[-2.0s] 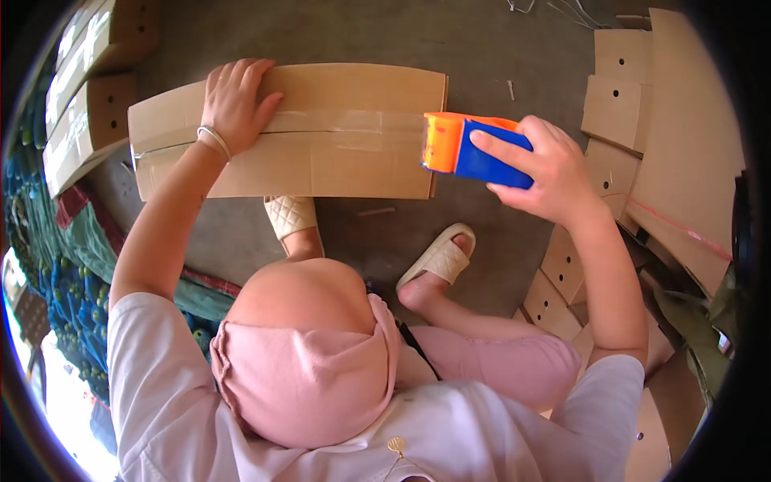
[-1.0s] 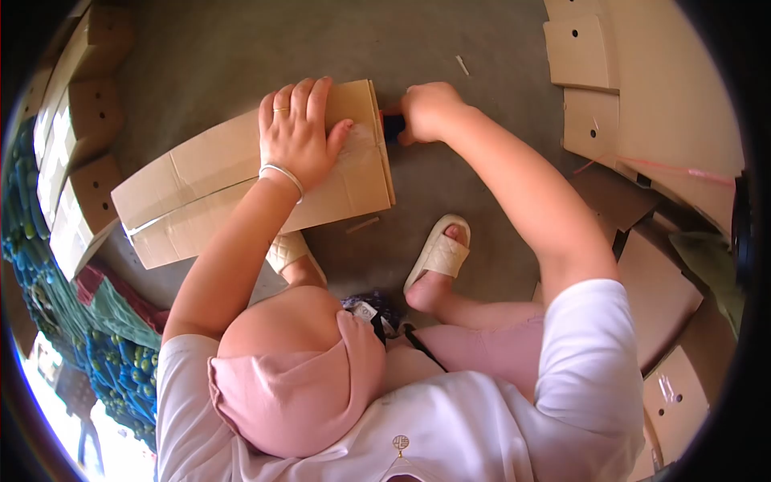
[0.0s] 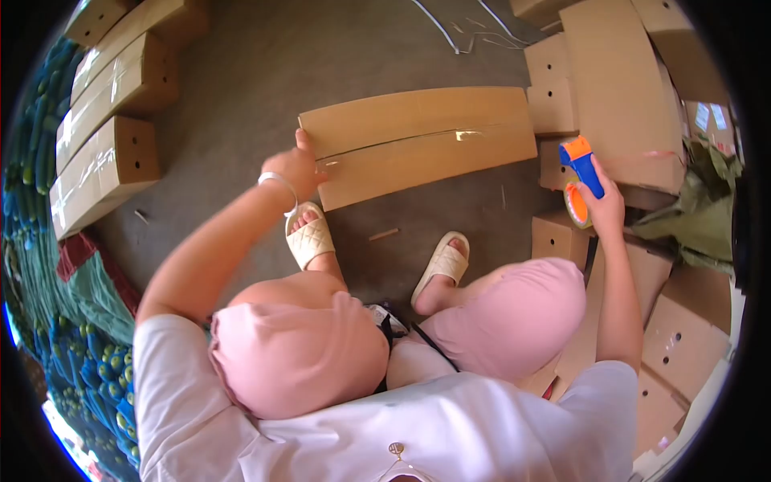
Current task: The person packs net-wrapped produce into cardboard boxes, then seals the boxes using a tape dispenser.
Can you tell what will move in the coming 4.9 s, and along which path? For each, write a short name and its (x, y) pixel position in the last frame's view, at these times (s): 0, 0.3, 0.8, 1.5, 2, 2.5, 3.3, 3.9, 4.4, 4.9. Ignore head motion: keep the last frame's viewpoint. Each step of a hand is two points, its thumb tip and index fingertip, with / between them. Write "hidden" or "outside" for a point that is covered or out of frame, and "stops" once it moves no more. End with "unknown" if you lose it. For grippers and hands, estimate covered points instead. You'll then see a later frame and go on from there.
long cardboard box: (419, 142) (438, 143) (471, 194) (488, 195) (442, 206) (445, 148) (438, 99) (449, 139) (451, 186) (435, 208)
blue and orange tape dispenser: (581, 178) (554, 234) (540, 248) (540, 232) (514, 253) (521, 127) (486, 142) (530, 244) (632, 313) (461, 300)
left hand: (322, 185)/(296, 137) (389, 142)/(402, 82) (438, 249)/(459, 209) (529, 187)/(521, 194) (463, 153)/(451, 153) (463, 191)/(483, 141) (446, 55)/(434, 43) (455, 176)/(473, 130) (410, 212)/(432, 163) (434, 247)/(439, 253)
right hand: (579, 184)/(592, 155) (554, 249)/(573, 219) (530, 267)/(556, 244) (525, 256)/(554, 230) (503, 273)/(525, 250) (519, 140)/(532, 118) (485, 151)/(493, 129) (531, 250)/(540, 228) (625, 356)/(665, 316) (452, 325)/(482, 296)

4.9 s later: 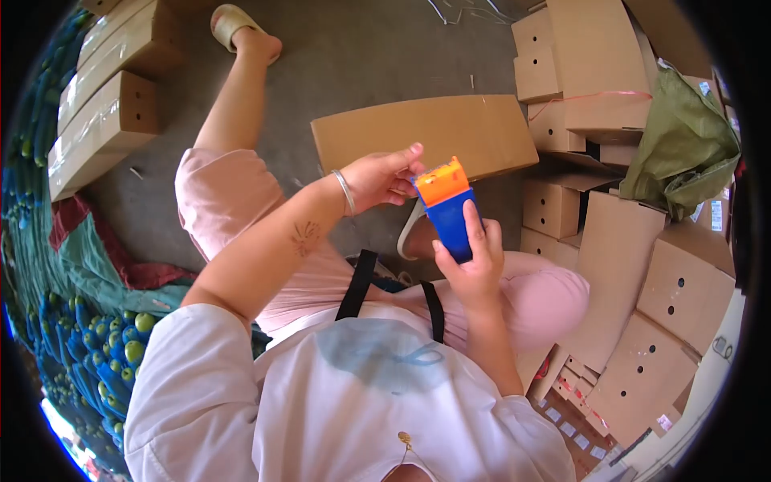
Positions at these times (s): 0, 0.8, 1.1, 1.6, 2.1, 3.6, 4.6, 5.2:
long cardboard box: (424, 142) (424, 142) (421, 162) (422, 155) (411, 94) (382, 44) (416, 91) (404, 88)
blue and orange tape dispenser: (448, 211) (410, 217) (409, 225) (407, 237) (360, 75) (349, 110) (526, 101) (512, 80)
left hand: (418, 159)/(424, 170) (367, 75)/(358, 74) (358, 130)/(353, 133) (398, 119)/(375, 117) (325, 116)/(316, 78) (316, 38)/outside (268, 78)/(253, 52) (314, 115)/(300, 114)
right hand: (441, 244)/(469, 201) (400, 250)/(426, 206) (399, 260)/(426, 216) (400, 276)/(421, 231) (357, 95)/(375, 64) (345, 109)/(356, 96) (542, 99)/(531, 95) (531, 74)/(517, 74)

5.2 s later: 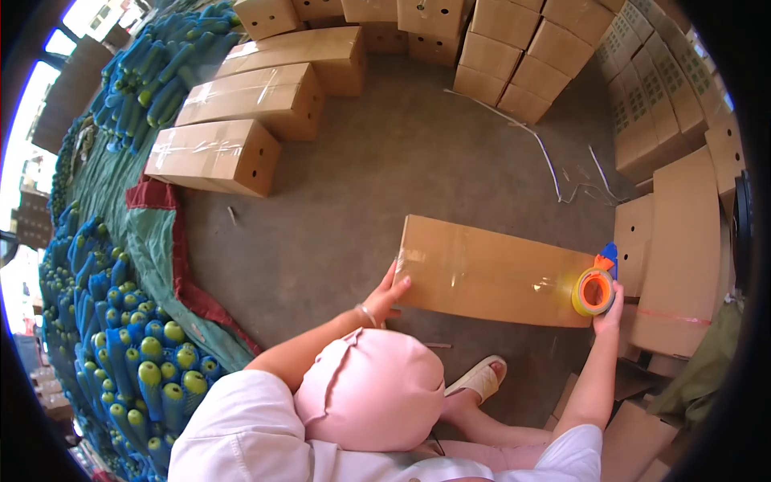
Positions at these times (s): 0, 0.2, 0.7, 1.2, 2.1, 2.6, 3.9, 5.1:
long cardboard box: (500, 275) (476, 276) (283, 22) (284, 32) stops
blue and orange tape dispenser: (598, 283) (589, 279) outside (653, 285) (684, 400) (631, 477) (578, 351) (513, 354)
left hand: (412, 278)/(400, 262) (377, 295)/(369, 279) (142, 79)/(148, 78) (286, 270)/(288, 249) (555, 298)/(584, 275) (610, 473)/(622, 411) (583, 368)/(579, 325) (504, 380)/(521, 327)
right hand: (616, 281)/(604, 277) (611, 279)/(598, 273) outside (667, 300)/(672, 279) (693, 404)/(691, 396) outside/(648, 449) unknown

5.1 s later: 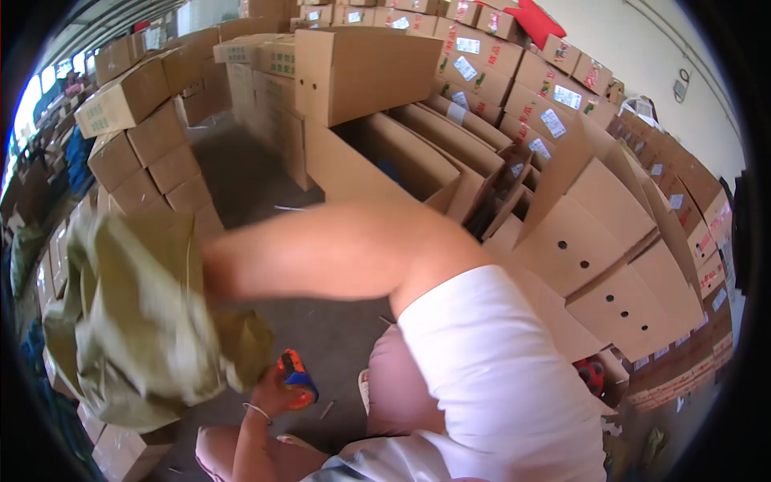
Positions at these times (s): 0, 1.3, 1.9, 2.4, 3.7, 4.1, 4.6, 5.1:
blue and orange tape dispenser: (296, 378) (267, 363) (298, 279) (284, 257) (210, 255) (238, 414) (291, 400) (278, 345)
green woven sack: (139, 319) (581, 77) (581, 77) (581, 77) (581, 77) hidden hidden hidden
long cardboard box: (364, 72) (364, 72) (364, 72) (360, 80) (153, 208) (171, 371) (197, 418) (214, 430)
left hand: (306, 393)/(286, 365) (274, 377)/(272, 353) (270, 226)/(255, 202) (362, 76)/(368, 50) unknown
right hand: (174, 282)/(159, 282) (289, 384)/(269, 329) (300, 292)/(307, 254) (290, 271)/(293, 241) (198, 250)/(196, 227) (223, 413)/(213, 398) (298, 401)/(277, 386) (284, 352)/(267, 323)

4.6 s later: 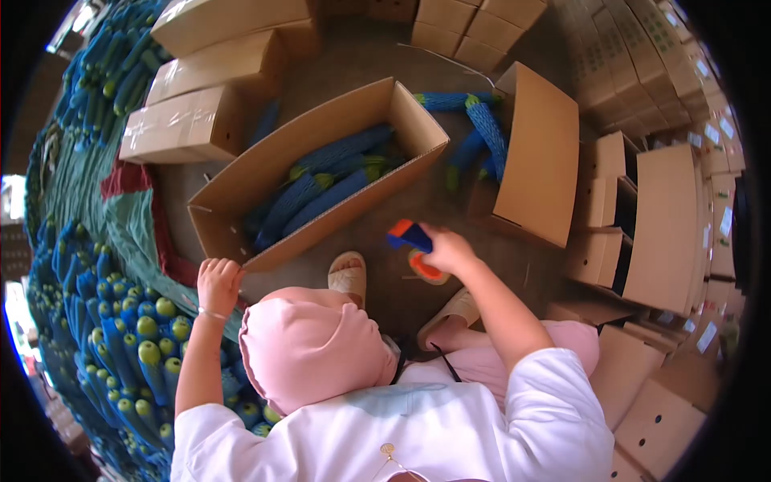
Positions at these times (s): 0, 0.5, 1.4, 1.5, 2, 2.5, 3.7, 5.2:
blue and orange tape dispenser: (418, 249) (493, 210) (346, 156) (319, 101) (349, 173) (251, 219) (256, 222) (439, 161)
long cardboard box: (319, 175) (307, 198) (295, 211) (306, 211) (298, 209) (271, 211) (317, 204) (327, 210)
left hand: (243, 271)/(235, 274) (307, 274)/(313, 259) (266, 249)/(252, 247) (264, 244)/(245, 238) (220, 228)/(217, 229) (212, 233)/(211, 230) (238, 230)/(246, 237) (221, 220)/(222, 228)
right hand: (424, 259)/(422, 224) (491, 223)/(507, 184) (372, 163)/(337, 137) (327, 115)/(316, 80) (357, 184)/(345, 144) (271, 232)/(239, 209) (276, 234)/(248, 212) (460, 173)/(431, 149)

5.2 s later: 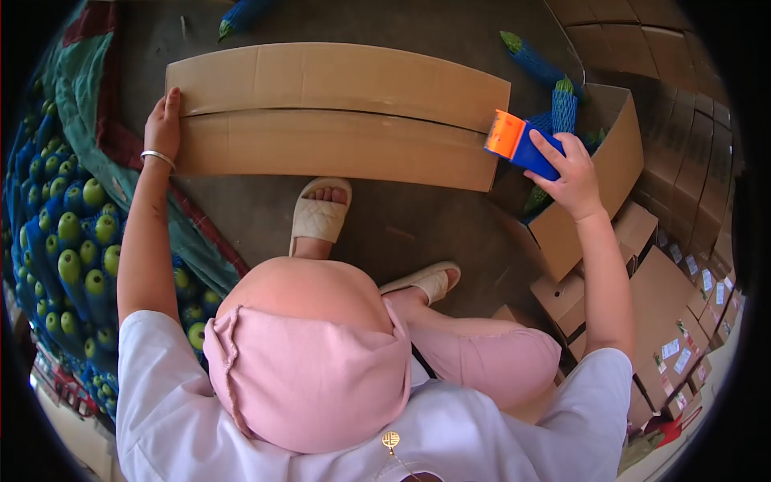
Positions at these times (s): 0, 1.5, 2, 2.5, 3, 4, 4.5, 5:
blue and orange tape dispenser: (524, 147) (437, 148) (420, 149) (413, 168) (418, 151) (580, 280) (564, 293) (577, 268)
long cardboard box: (335, 117) (267, 109) (297, 116) (250, 120) (216, 98) stops
gourd in blue net: (243, 14) (243, 14) (243, 14) (243, 14) outside hidden hidden hidden
gourd in blue net: (536, 63) (536, 63) (536, 63) (536, 63) (536, 63) (536, 63) (550, 81) hidden
gourd in blue net: (527, 133) (527, 133) (527, 133) (527, 133) (527, 133) (527, 133) (527, 133) (514, 189)
left hand: (176, 91)/(178, 98) (399, 109)/(410, 69) (274, 55)/(263, 17) (115, 123)/(103, 126) (251, 19)/outside (572, 172)/(566, 161) (530, 88)/(536, 66) (564, 170)/(555, 158)
right hand: (534, 173)/(529, 132) (457, 175)/(442, 141) (433, 171)/(421, 138) (421, 150)/(427, 132) (415, 163)/(428, 126) (589, 300)/(592, 283) (574, 309)/(573, 294) (587, 284)/(582, 269)

